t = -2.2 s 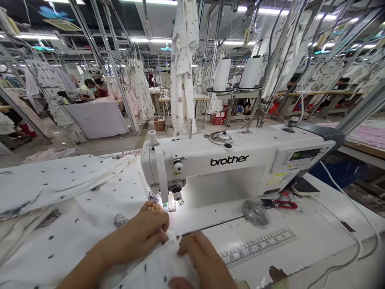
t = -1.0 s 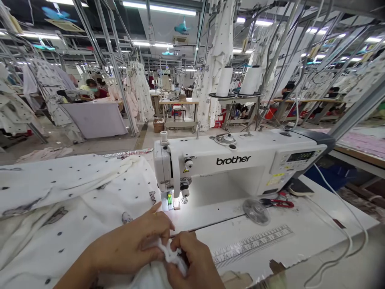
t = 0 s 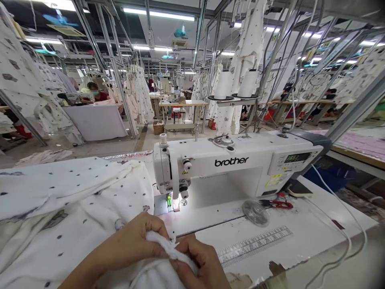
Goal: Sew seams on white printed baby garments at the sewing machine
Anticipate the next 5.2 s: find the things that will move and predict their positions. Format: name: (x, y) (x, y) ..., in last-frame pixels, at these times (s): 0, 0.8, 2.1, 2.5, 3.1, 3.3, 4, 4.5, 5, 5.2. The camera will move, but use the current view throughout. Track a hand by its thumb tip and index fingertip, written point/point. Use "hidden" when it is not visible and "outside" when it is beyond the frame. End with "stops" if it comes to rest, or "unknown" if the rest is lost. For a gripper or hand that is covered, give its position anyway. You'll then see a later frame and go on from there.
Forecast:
white printed baby garment: (81, 215) (88, 210) (102, 204) (105, 194) (102, 196) (102, 200) (93, 208) (101, 202) stops
left hand: (168, 256)/(168, 249) (171, 242)/(170, 238) (159, 203)/(158, 210) unknown
right hand: (174, 260)/(174, 264) (182, 261)/(176, 257) (176, 232)/(178, 236) (175, 221)/(173, 222) (177, 225)/(169, 218) (178, 247)/(174, 240) (175, 243)/(180, 242) (179, 233)/(183, 237) (179, 221)/(175, 220) (177, 226)/(173, 221)

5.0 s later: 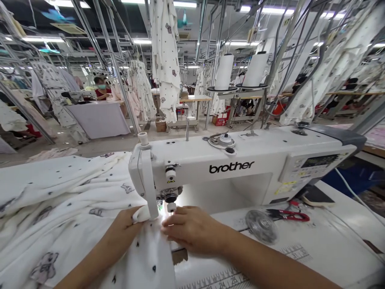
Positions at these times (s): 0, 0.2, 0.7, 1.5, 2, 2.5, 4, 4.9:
left hand: (149, 215)/(150, 225) (151, 214)/(153, 221) (151, 210)/(149, 221) (147, 244)/(166, 231) (141, 245)/(166, 227) (139, 235)/(166, 219) (159, 240)/(164, 251) (158, 244)/(165, 253)
right hand: (167, 236)/(163, 233) (166, 240)/(162, 233) (165, 242)/(161, 233) (169, 238)/(175, 234) (168, 237)/(165, 229) (168, 238)/(164, 217) (168, 267)/(168, 253) (170, 256)/(171, 250)

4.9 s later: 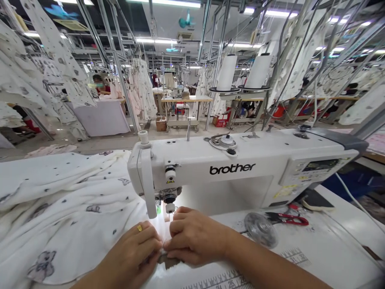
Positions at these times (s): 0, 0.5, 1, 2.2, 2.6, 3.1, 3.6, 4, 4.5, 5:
white printed baby garment: (72, 209) (67, 208) (67, 209) (59, 212) (60, 212) (62, 210) stops
left hand: (155, 245)/(162, 255) (153, 226)/(161, 227) (150, 217)/(157, 218) (148, 214)/(149, 220) (149, 216)/(154, 222) (153, 220)/(158, 226) (152, 220)/(157, 222) (153, 216)/(157, 220) (152, 217)/(155, 220) (149, 225)/(159, 218)
right hand: (167, 258)/(168, 251) (163, 241)/(163, 228) (162, 225)/(165, 221) (159, 227)/(159, 222) (159, 227)/(162, 222) (165, 219)/(169, 224) (160, 218)/(163, 218) (160, 215)/(166, 216) (165, 218)/(166, 221) (160, 215)/(167, 217)

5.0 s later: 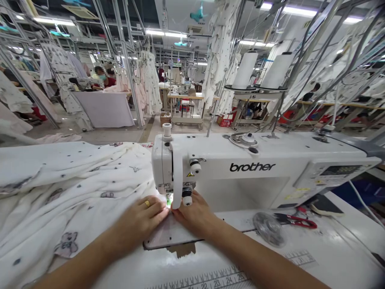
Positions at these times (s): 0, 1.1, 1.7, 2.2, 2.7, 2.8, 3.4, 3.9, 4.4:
left hand: (162, 216)/(171, 210) (158, 209)/(167, 209) (162, 211)/(170, 211) (163, 205)/(169, 210) (162, 208)/(168, 208) (161, 208)/(167, 208) (156, 200)/(167, 205) stops
right hand: (171, 207)/(177, 210) (174, 213)/(173, 214) (175, 215)/(173, 214) (176, 215)/(175, 216) (177, 215)/(178, 216) (177, 215)/(179, 217) stops

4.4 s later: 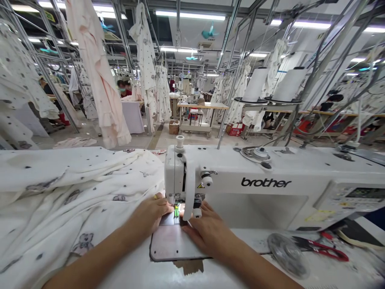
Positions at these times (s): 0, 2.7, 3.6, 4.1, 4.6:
white printed baby garment: (95, 198) (6, 256) (12, 221) (14, 235) (19, 257)
left hand: (166, 209)/(174, 217) (63, 247)/(78, 227) (80, 181)/(78, 185) unknown
right hand: (185, 227)/(189, 229) outside (108, 170)/(110, 171) unknown

